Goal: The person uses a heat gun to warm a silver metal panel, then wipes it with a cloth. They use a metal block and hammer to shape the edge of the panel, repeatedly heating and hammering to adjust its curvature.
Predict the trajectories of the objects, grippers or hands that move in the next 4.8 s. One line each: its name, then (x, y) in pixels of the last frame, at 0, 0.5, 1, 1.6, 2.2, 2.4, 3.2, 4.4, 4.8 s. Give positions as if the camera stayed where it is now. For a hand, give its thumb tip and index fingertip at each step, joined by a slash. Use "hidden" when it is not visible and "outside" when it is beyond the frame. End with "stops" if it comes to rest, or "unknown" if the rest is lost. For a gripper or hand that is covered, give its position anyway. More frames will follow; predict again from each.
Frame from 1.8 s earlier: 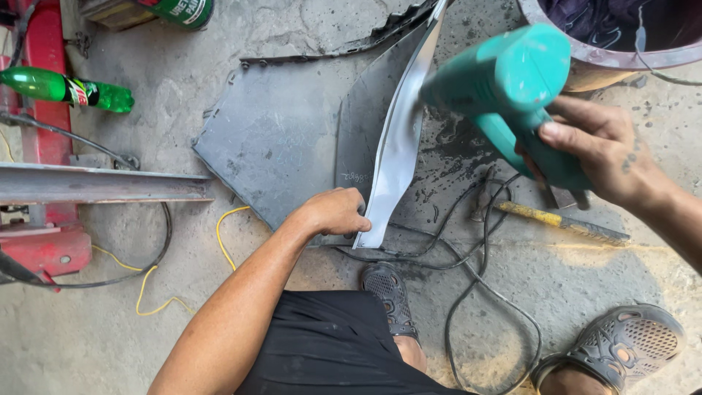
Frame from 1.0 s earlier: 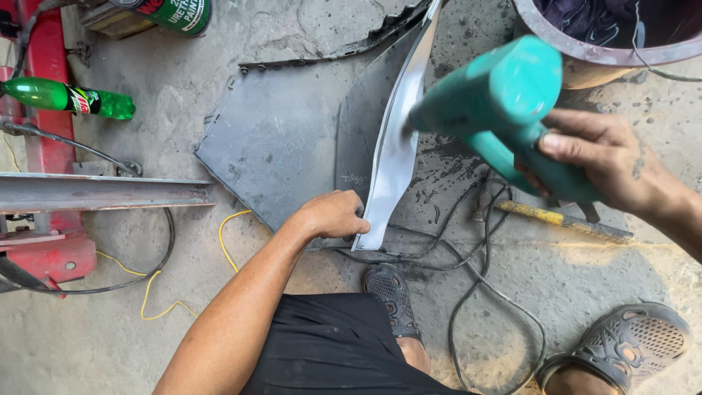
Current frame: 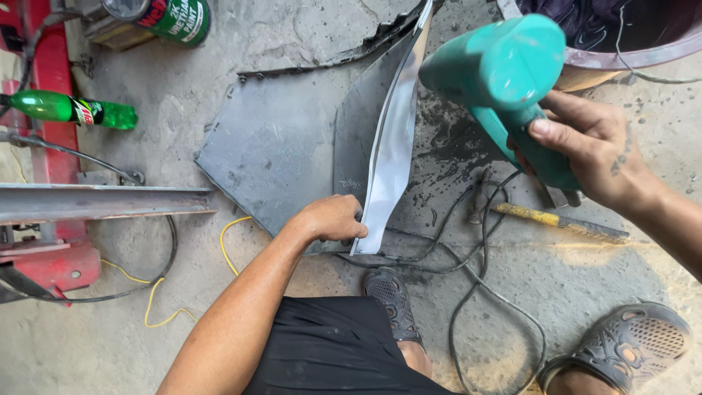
teal heat gun: (507, 82) (498, 90) (662, 158) (667, 161) (667, 161) (667, 161) hidden hidden hidden
silver-grey metal panel: (354, 154) (354, 154) (358, 147) (347, 137) (349, 143) (348, 139) (351, 132) (350, 128) (345, 142)
dark metal block: (558, 199) (558, 199) (558, 199) (568, 153) (449, 103) (441, 103) (432, 100) (437, 94) (425, 100)
left hand: (359, 233)/(350, 227) (360, 234)/(350, 228) (376, 215)/(360, 203) (402, 129)/(378, 97) (399, 128)/(398, 95) (397, 134)/(398, 100) (403, 136)/(408, 108) (397, 126)/(402, 95) (395, 132)/(398, 103)
right hand: (539, 131)/(518, 104) (542, 135)/(524, 116) outside (554, 209)/(587, 159) (435, 143)/(451, 102) (430, 143)/(449, 106) (428, 146)/(447, 112) (423, 134)/(445, 107) (415, 141)/(439, 119)

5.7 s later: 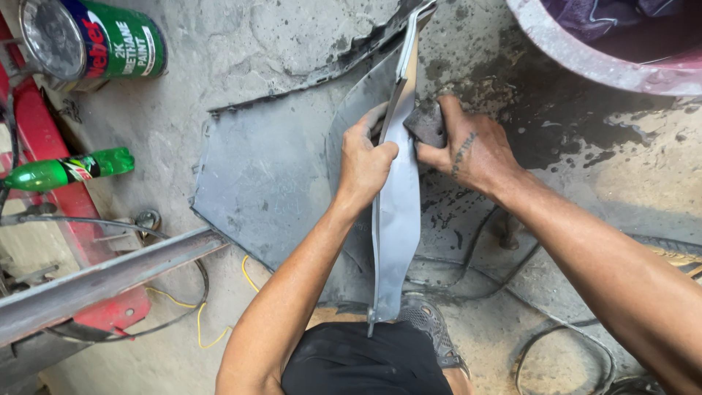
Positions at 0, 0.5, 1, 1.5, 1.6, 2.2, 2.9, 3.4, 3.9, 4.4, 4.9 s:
silver-grey metal panel: (331, 176) (332, 173) (335, 177) (334, 178) (330, 180) (330, 185) (324, 192) (329, 192) (331, 177) (329, 183) (327, 177)
dark metal block: (427, 124) (434, 124) (430, 131) (428, 141) (435, 140) (431, 137) (439, 145) (429, 170) (423, 171) (456, 177) (434, 192)
left hand: (389, 144)/(392, 103) (392, 141)/(392, 102) (397, 144)/(398, 105) (390, 153)/(396, 116) (388, 152)/(390, 110) (387, 154)/(394, 113) (386, 163)/(388, 120) (384, 180)/(389, 147) (394, 184)/(402, 152) (380, 194)/(379, 164) (394, 156)/(388, 175)
right hand: (422, 151)/(443, 107) (430, 150)/(451, 102) (422, 156)/(453, 121) (421, 166)/(451, 132) (427, 161)/(459, 129) (424, 162)/(452, 129) (432, 166)/(456, 130) (423, 197)/(451, 167) (425, 198)/(448, 167) (442, 205)/(469, 168) (430, 220)/(453, 187)

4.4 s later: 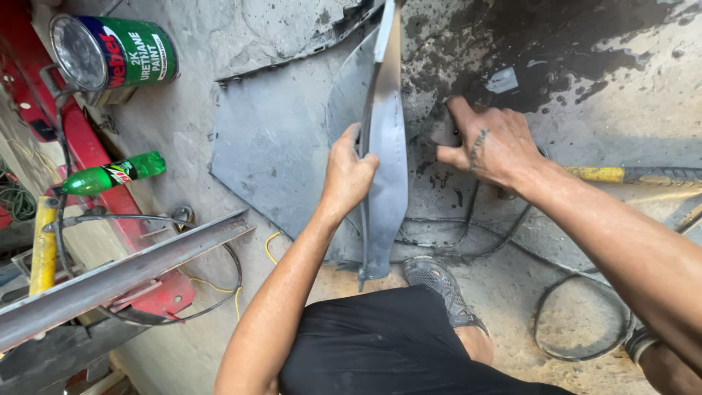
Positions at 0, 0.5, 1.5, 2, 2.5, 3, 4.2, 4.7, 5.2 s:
silver-grey metal panel: (320, 148) (316, 141) (317, 129) (326, 141) (323, 141) (319, 148) (322, 146) (322, 152) (327, 145)
dark metal block: (443, 128) (421, 145) (408, 158) (412, 158) (393, 180) (378, 177) (389, 171) (404, 171) (383, 173)
left hand: (369, 154)/(367, 126) (375, 112)/(377, 135) (383, 114)/(371, 154) (389, 123)/(383, 147) (362, 197)/(366, 165) (366, 196)/(373, 160) (370, 190)/(376, 169) stops
right hand: (431, 158)/(457, 118) (420, 173)/(440, 138) (409, 183)/(430, 150) (409, 181)/(429, 150) (393, 202)/(414, 171) (382, 197)/(402, 169) (393, 196)/(413, 165) (404, 194)/(427, 166) (385, 195)/(405, 165)

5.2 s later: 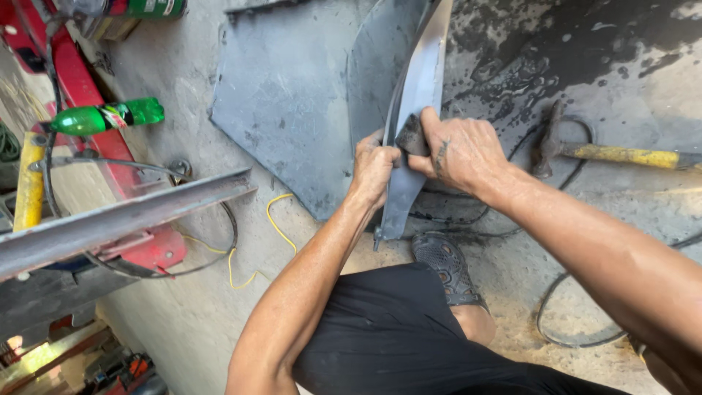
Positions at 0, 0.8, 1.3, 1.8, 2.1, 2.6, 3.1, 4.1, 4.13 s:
silver-grey metal panel: (351, 101) (363, 93) (361, 102) (338, 93) (343, 92) (357, 87) stops
dark metal block: (411, 136) (445, 108) (441, 126) (456, 89) (455, 65) (464, 62) (472, 57) (467, 41) (466, 41)
left hand: (393, 160)/(405, 134) (396, 121)/(420, 126) (393, 143)/(414, 134) (404, 96)/(397, 43) (408, 96)/(405, 44) (427, 91)/(419, 44) (436, 74)/(429, 37) (425, 78)/(427, 37) (426, 79)/(427, 39)
right hand: (410, 160)/(437, 129) (429, 135)/(460, 110) (423, 153)/(449, 124) (439, 117)/(470, 92) (444, 98)/(475, 66) (452, 99)/(484, 69) (455, 101)/(485, 68) (448, 83)/(483, 57) (448, 84)/(483, 56)

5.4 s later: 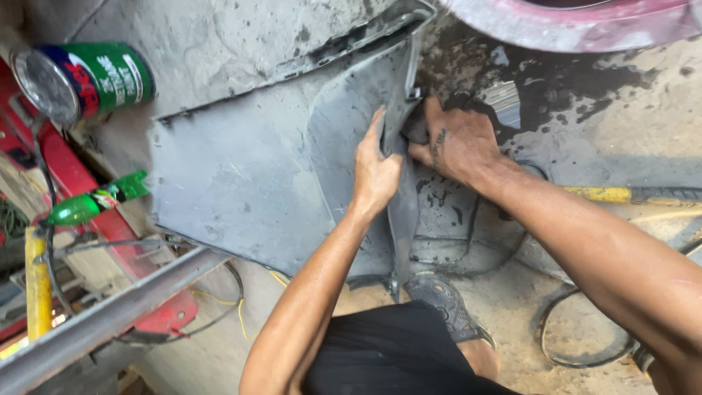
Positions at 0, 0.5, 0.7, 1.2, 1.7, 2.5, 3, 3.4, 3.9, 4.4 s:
silver-grey metal panel: (326, 159) (313, 188) (303, 196) (300, 202) (288, 201) (292, 189) (301, 193) (292, 192) (293, 194) (293, 200)
dark metal block: (416, 127) (452, 133) (497, 105) (516, 109) stops
yellow-handled hammer: (609, 194) (609, 194) (609, 194) (499, 207) (410, 182) (436, 167) (421, 172) (417, 183) (418, 170) (410, 150)
left hand: (390, 157)/(379, 109) (370, 159)/(339, 118) (351, 185)/(323, 145) (347, 219)/(343, 206) (331, 215)/(331, 205) (341, 200)/(338, 194) (342, 196)/(339, 189) (340, 199)/(338, 192) (339, 199)/(336, 187) (334, 202)/(329, 185)
right hand: (412, 154)/(436, 120) (449, 153)/(477, 123) (509, 137)/(527, 87) (505, 225)/(507, 188) (439, 188)/(426, 158) (456, 188)/(443, 139) (445, 197)/(423, 153) (445, 208)/(421, 169) (432, 191)/(415, 153) (425, 168)/(411, 129)

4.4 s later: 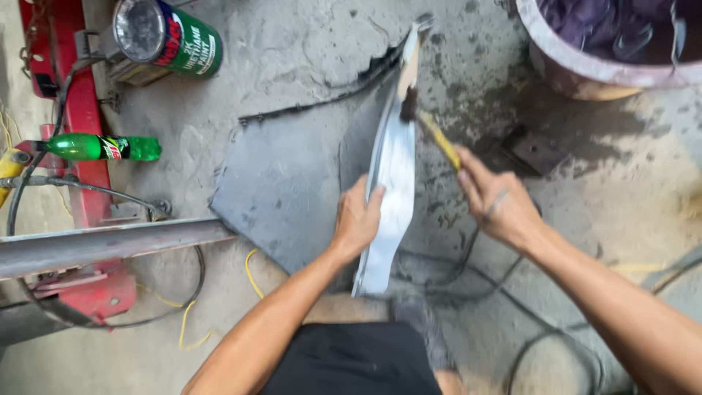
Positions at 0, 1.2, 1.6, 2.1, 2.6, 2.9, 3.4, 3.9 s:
silver-grey metal panel: (342, 176) (364, 193) (360, 188) (355, 189) (358, 190) (381, 195) (385, 196) (373, 200)
yellow-handled hammer: (454, 160) (517, 210) stops
left hand: (378, 185)/(375, 175) (414, 187)/(414, 165) (413, 173)/(408, 150) (413, 161)/(413, 153) (422, 141)/(418, 158) (408, 123)/(412, 143) (404, 129)/(411, 155) (380, 148)/(400, 165)
right hand: (465, 174)/(461, 143) (435, 173)/(424, 168) (435, 161)/(422, 169) (430, 160)/(421, 166) (429, 163)/(424, 161) (431, 150)/(426, 151) (428, 144)/(420, 149) (429, 166)/(417, 156)

